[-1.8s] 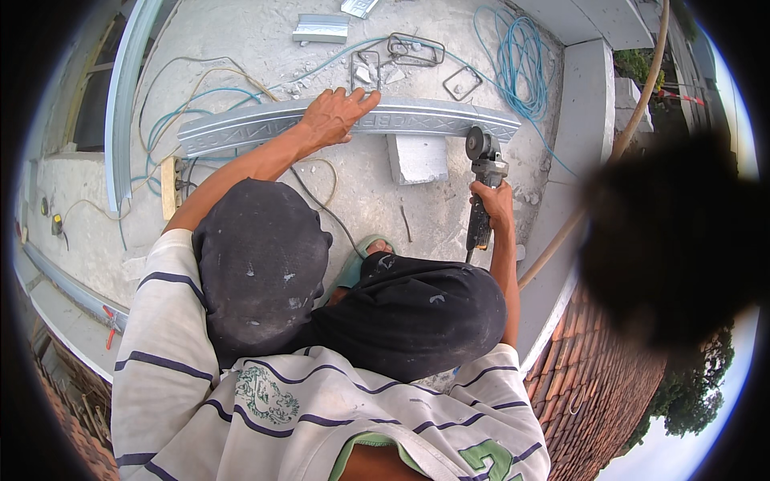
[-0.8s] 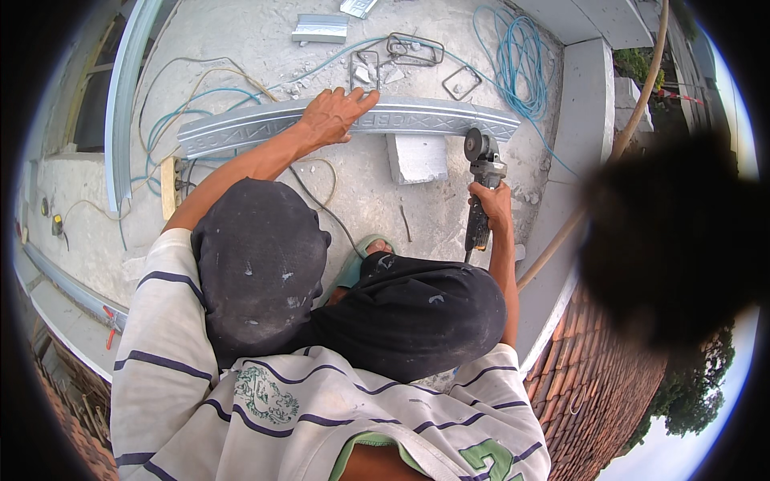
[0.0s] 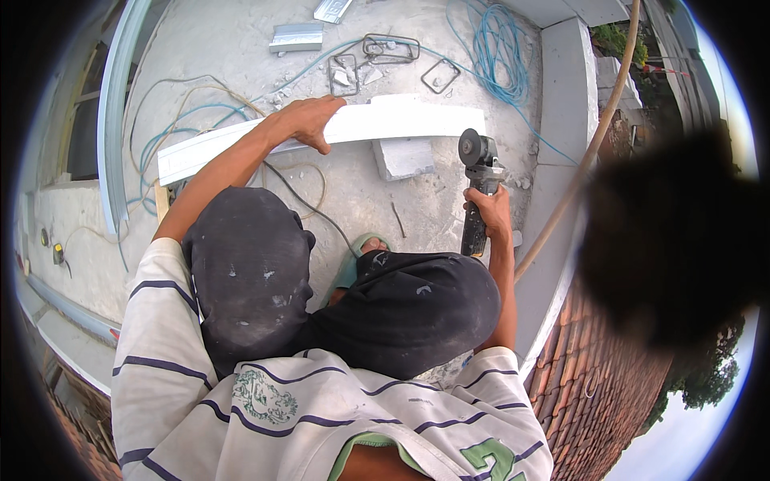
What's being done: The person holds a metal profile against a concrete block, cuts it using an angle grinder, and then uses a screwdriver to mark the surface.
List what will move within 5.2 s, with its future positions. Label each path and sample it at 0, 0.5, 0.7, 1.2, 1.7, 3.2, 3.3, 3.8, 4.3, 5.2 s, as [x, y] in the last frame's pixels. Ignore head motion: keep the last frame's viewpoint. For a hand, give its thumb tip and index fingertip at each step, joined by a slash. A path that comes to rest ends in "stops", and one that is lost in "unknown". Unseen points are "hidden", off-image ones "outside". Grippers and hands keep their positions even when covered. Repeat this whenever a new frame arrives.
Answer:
long silver metal channel profile: [319, 125] [323, 123] [325, 124] [326, 125] [326, 127] [327, 127] [327, 127] [337, 125] [330, 116] [329, 118]
black corded angle grinder: [480, 190] [473, 186] [471, 186] [471, 183] [471, 183] [469, 188] [470, 188] [476, 190] [476, 180] [476, 174]
right hand: [468, 192]/[474, 188] [461, 186]/[468, 184] [459, 185]/[464, 183] [458, 183]/[465, 180] [459, 183]/[465, 180] [456, 188]/[462, 186] [457, 189]/[463, 186] [463, 193]/[470, 190] [464, 180]/[471, 177] [462, 173]/[471, 170]

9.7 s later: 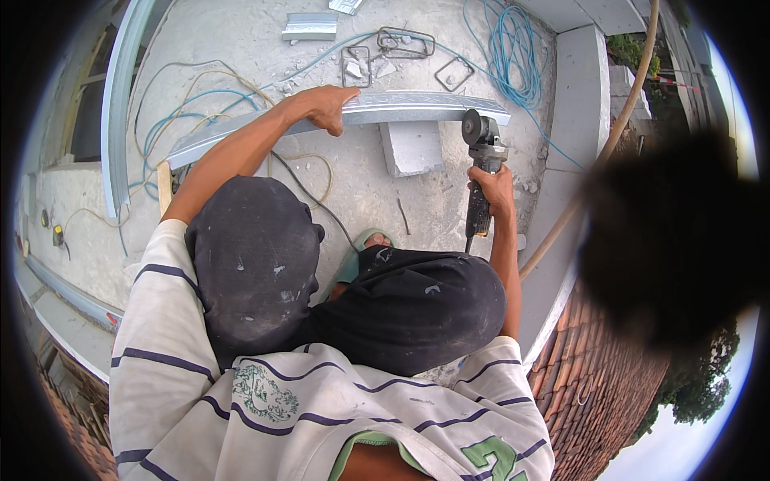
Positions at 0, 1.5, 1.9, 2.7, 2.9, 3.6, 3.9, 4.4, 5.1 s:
long silver metal channel profile: [339, 111] [335, 115] [302, 106] [315, 93] [313, 100] [305, 78] stops
black corded angle grinder: [484, 172] [480, 188] [490, 207] [487, 217] [484, 217] [458, 210] [448, 211] [450, 221] [459, 247]
left hand: [331, 134]/[354, 92] [337, 134]/[346, 124] [315, 109]/[345, 73] [324, 119]/[343, 68] [322, 125]/[340, 73] [409, 228]/[404, 217] [403, 228]/[398, 223] [406, 249]/[408, 221] [400, 217]/[413, 201]
right hand: [471, 172]/[478, 169] [469, 185]/[475, 184] [479, 203]/[480, 204] [484, 207]/[481, 207] [484, 203]/[480, 203] [459, 198]/[456, 200] [452, 201]/[449, 203] [455, 208]/[445, 209] [458, 236]/[458, 239]

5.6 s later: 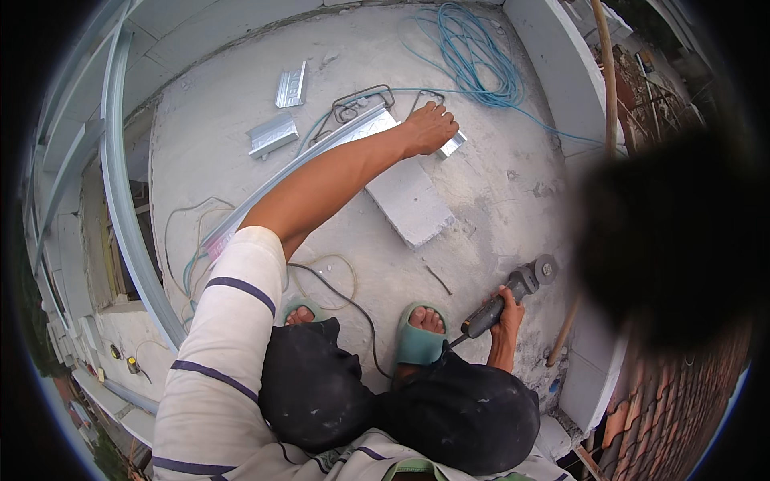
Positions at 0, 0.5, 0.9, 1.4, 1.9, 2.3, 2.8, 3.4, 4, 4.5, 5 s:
long silver metal channel profile: [297, 168] [297, 168] [297, 168] [297, 168] [297, 168] [297, 168] [297, 168] [282, 185] [286, 186] [315, 207] [318, 215]
black corded angle grinder: [509, 295] [506, 301] [499, 304] [495, 306] [495, 306] [494, 307] [491, 310] [486, 313] [490, 309] [499, 302] [500, 303]
short silver metal channel piece: [444, 137] [439, 131] [372, 111] [365, 122] [361, 121] [359, 124] [356, 124] [354, 126] [362, 127] [399, 156] [403, 166]
left hand: [435, 134]/[446, 129] [444, 138]/[452, 129] [379, 127]/[364, 100] [376, 138]/[361, 106] [374, 136]/[360, 106] [372, 136]/[354, 102] [372, 141]/[351, 100] [294, 206]/[286, 155] [290, 206]/[281, 162] [321, 235]/[314, 189] [329, 241]/[323, 195]
right hand: [502, 288]/[505, 288] [501, 292]/[508, 291] [498, 291]/[506, 290] [497, 293]/[503, 291] [496, 293]/[504, 291] [495, 295]/[504, 293] [494, 296]/[505, 294] [490, 299]/[498, 297] stops

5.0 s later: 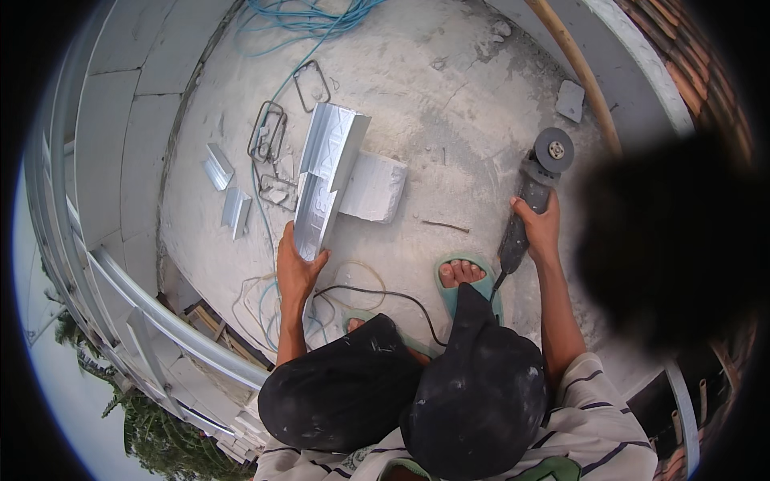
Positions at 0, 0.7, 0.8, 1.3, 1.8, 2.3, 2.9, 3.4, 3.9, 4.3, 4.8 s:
long silver metal channel profile: [310, 234] [311, 240] [311, 240] [314, 238] [309, 236] [296, 254] [299, 253] [309, 248] stops
black corded angle grinder: [532, 198] [531, 198] [529, 198] [526, 208] [515, 226] [519, 219] [521, 210] [525, 211] [485, 242] stops
short silver metal channel piece: [333, 142] [332, 151] [332, 150] [338, 142] [347, 131] [350, 126] [353, 121] [360, 115] stops
thin metal marking tool: [446, 226] [446, 226] [446, 226] [446, 226] [446, 226] [446, 226] [446, 226] [446, 226] [446, 226] [446, 222] [365, 209]
left hand: [328, 253]/[295, 222] [327, 260]/[292, 229] [328, 260]/[292, 229] [331, 254]/[293, 224] [340, 247]/[293, 219] [341, 238]/[289, 214] [332, 222]/[284, 194] [347, 228]/[296, 202] [349, 227]/[299, 205] [349, 227]/[302, 205] [352, 211]/[303, 192]
right hand: [514, 199]/[530, 186] [516, 205]/[534, 192] [516, 205]/[534, 192] [518, 202]/[535, 188] [520, 192]/[531, 184] [529, 179]/[530, 184] [530, 182]/[545, 179] [538, 206]/[562, 196] [495, 195]/[498, 179] [460, 223]/[463, 209] [386, 205]/[394, 199]

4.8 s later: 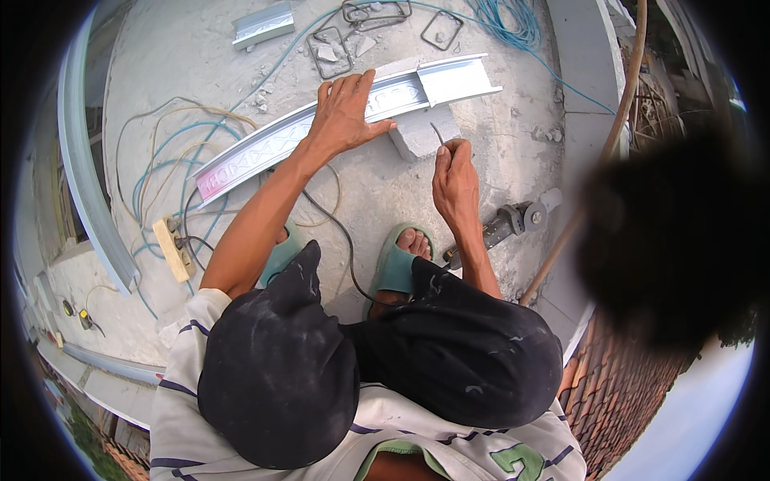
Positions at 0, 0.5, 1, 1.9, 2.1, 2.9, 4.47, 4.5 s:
thin metal marking tool: [440, 138] [435, 121] [435, 120] [440, 120] [436, 119] [437, 116] [439, 136] [441, 140]
right hand: [443, 150]/[447, 153] [432, 128]/[437, 136] [432, 124]/[436, 134] [439, 127]/[440, 138] [435, 125]/[435, 135] [437, 121]/[438, 132] [446, 148]/[448, 149] [446, 153]/[448, 155]

